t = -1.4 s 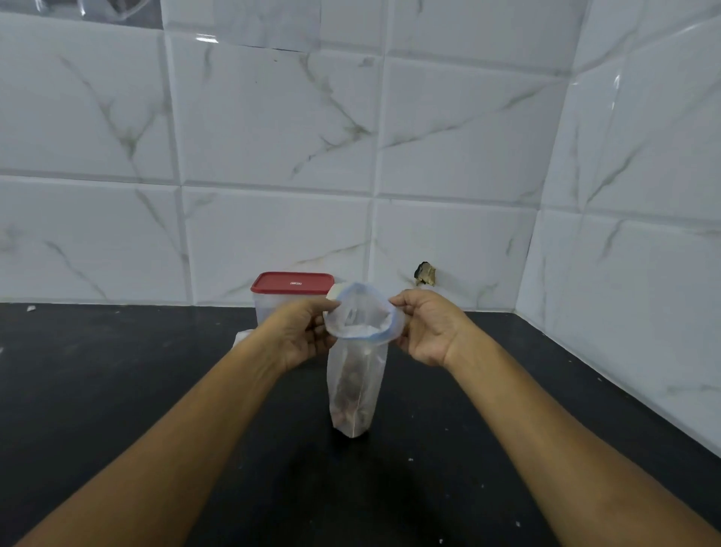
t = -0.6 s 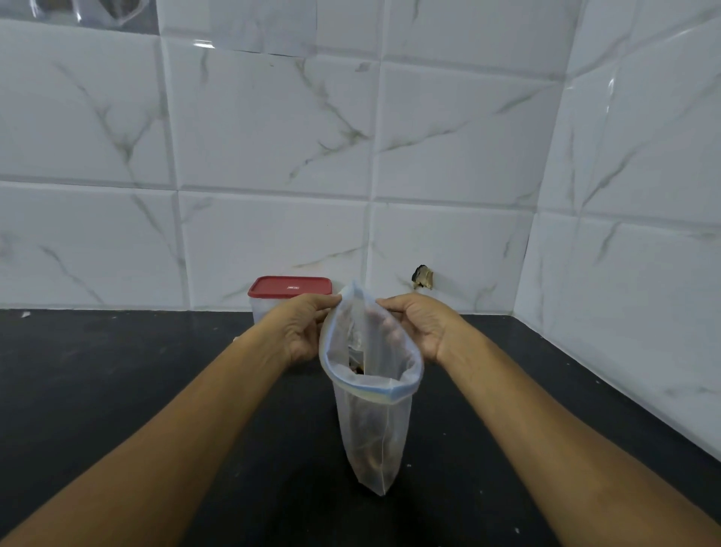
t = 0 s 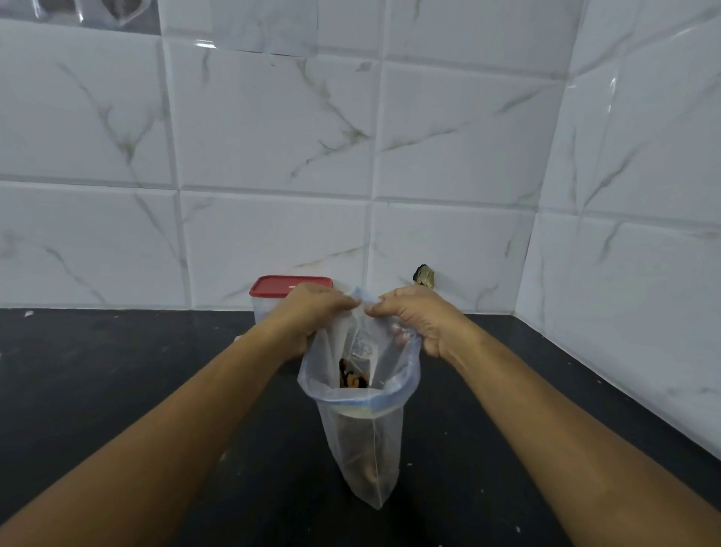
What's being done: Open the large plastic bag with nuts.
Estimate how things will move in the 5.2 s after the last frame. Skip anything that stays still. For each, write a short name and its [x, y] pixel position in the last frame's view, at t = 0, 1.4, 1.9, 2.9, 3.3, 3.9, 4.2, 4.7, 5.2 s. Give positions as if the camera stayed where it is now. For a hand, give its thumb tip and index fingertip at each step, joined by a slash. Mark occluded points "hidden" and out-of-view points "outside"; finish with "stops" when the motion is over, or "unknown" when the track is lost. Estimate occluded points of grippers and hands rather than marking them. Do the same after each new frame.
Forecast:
large clear zip bag of nuts: [362, 395] [354, 395] [360, 373] [355, 368] [353, 345] [358, 364] [361, 380] [360, 396] [359, 396]
left hand: [355, 300]/[355, 310] [322, 327]/[301, 348] [343, 311]/[341, 317] [344, 329]/[337, 347] [318, 328]/[321, 323] [328, 315]/[336, 324] [336, 321]/[342, 327] [345, 320]/[350, 331] [347, 312]/[349, 331]
right hand: [365, 311]/[374, 313] [394, 332]/[401, 342] [380, 322]/[381, 311] [374, 339]/[374, 335] [389, 326]/[384, 318] [387, 326]/[376, 326] [377, 331]/[366, 331] [364, 324]/[357, 329] [373, 324]/[375, 323]

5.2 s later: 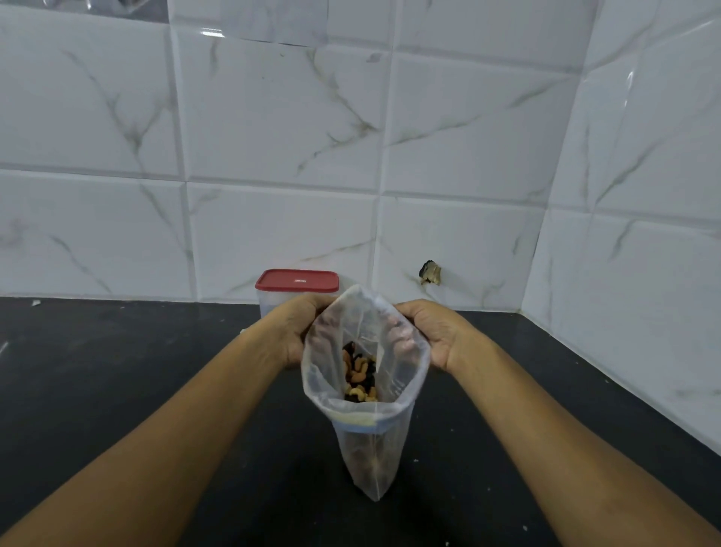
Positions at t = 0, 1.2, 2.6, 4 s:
large clear zip bag of nuts: [366, 391] [360, 392] [360, 365] [361, 377]
left hand: [355, 307]/[357, 326] [332, 322]/[334, 337] [336, 331]/[336, 343] [337, 332]/[338, 340]
right hand: [381, 319]/[382, 318] [400, 326]/[399, 317] [384, 343]/[383, 343] [384, 335]/[377, 343]

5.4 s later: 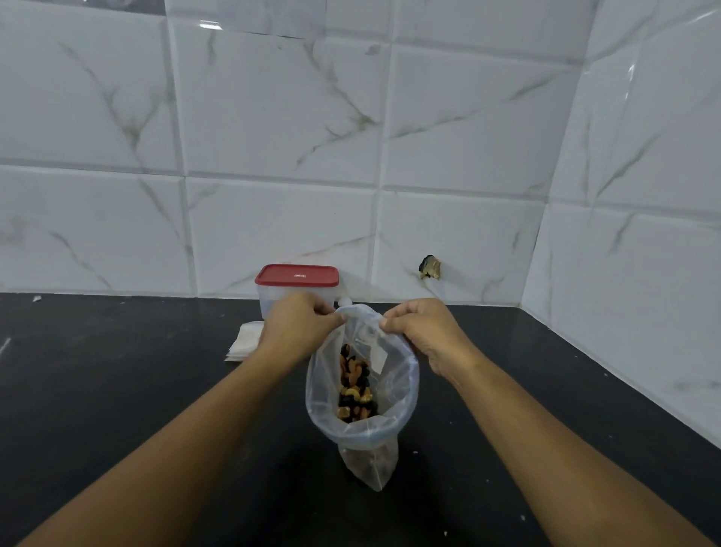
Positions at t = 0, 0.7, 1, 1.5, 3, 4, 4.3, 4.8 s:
large clear zip bag of nuts: [363, 398] [356, 397] [359, 397] [359, 368] [358, 343] [361, 365] [359, 372] [369, 395]
left hand: [347, 310]/[337, 327] [329, 340]/[326, 358] [327, 347]/[323, 358] [337, 340]/[338, 343] [333, 344]/[335, 336] [326, 348]/[335, 360] [330, 352]/[333, 358] [346, 349]/[351, 350]
right hand: [382, 327]/[384, 323] [392, 340]/[393, 347] [394, 357]/[393, 362] [376, 344]/[379, 355] [387, 344]/[378, 339] [394, 350]/[383, 354] [389, 360]/[380, 363] [385, 350]/[378, 356]

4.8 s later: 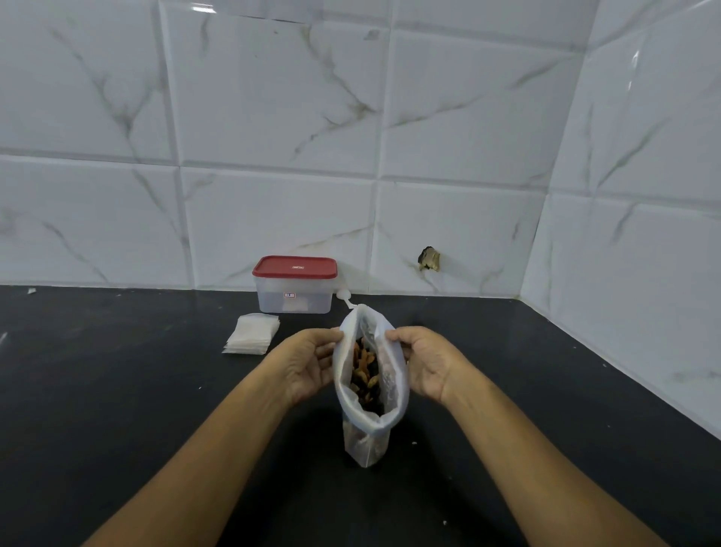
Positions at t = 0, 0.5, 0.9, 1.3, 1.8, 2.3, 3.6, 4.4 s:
large clear zip bag of nuts: [368, 386] [368, 391] [366, 392] [364, 390] [359, 395] [355, 383] [354, 352] [357, 365]
left hand: [345, 340]/[350, 341] [351, 323]/[357, 331] [346, 323]/[345, 329] [335, 323]/[342, 335] [321, 357]/[313, 369] [325, 355]/[321, 359] [328, 370]/[333, 369] [331, 360]/[335, 369]
right hand: [384, 341]/[377, 347] [378, 326]/[372, 334] [383, 334]/[382, 332] [392, 339]/[386, 330] [399, 362]/[401, 368] [385, 362]/[390, 368] [384, 374]/[376, 372] [386, 361]/[373, 371]

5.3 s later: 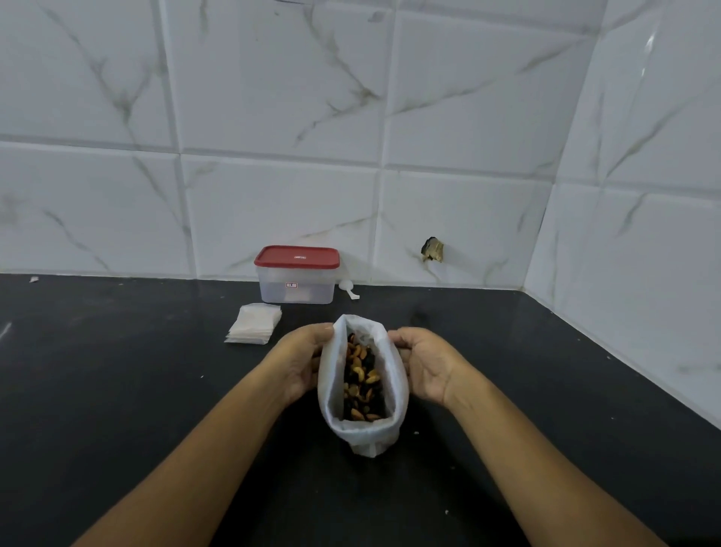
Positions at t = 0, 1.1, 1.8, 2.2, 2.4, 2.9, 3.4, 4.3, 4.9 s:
large clear zip bag of nuts: [363, 386] [363, 391] [365, 396] [363, 401] [362, 385] [362, 373] [367, 375] [369, 362] [362, 350]
left hand: [339, 337]/[344, 338] [345, 318]/[350, 331] [353, 328]/[355, 342] [332, 360]/[328, 369] [337, 344]/[344, 351] [332, 366]/[333, 372] [348, 384]/[349, 379] [349, 387]/[350, 375] [339, 363]/[336, 323]
right hand: [384, 342]/[372, 351] [390, 330]/[383, 335] [389, 342]/[386, 348] [388, 357]/[399, 372] [393, 349]/[394, 361] [390, 361]/[393, 374] [396, 380]/[396, 381] [393, 383]/[394, 383] [395, 344]/[383, 324]

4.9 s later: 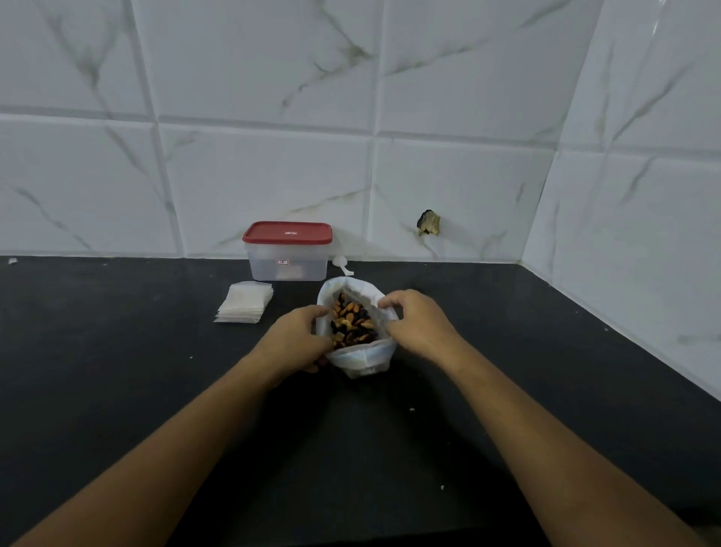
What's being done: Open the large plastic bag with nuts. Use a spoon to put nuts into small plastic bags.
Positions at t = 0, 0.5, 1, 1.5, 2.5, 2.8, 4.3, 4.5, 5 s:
large clear zip bag of nuts: [356, 327] [361, 333] [360, 337] [356, 336] [352, 342] stops
stack of small plastic bags: [244, 302] [244, 302] [244, 302] [244, 302] [252, 312] [261, 355] [285, 430] stops
left hand: [332, 341]/[328, 300] [328, 336]/[334, 311] [351, 352]/[338, 319] [330, 321]/[316, 300] [202, 296]/[218, 291] [218, 303]/[235, 306] [329, 284]/[325, 292] [323, 288]/[318, 296] [314, 291]/[319, 302]
right hand: [389, 320]/[377, 300] [404, 334]/[390, 312] [381, 347]/[382, 314] [372, 311]/[372, 295] [258, 301]/[246, 294] [259, 343]/[257, 335] [326, 287]/[327, 290] [324, 299]/[321, 293] [327, 294]/[324, 301]

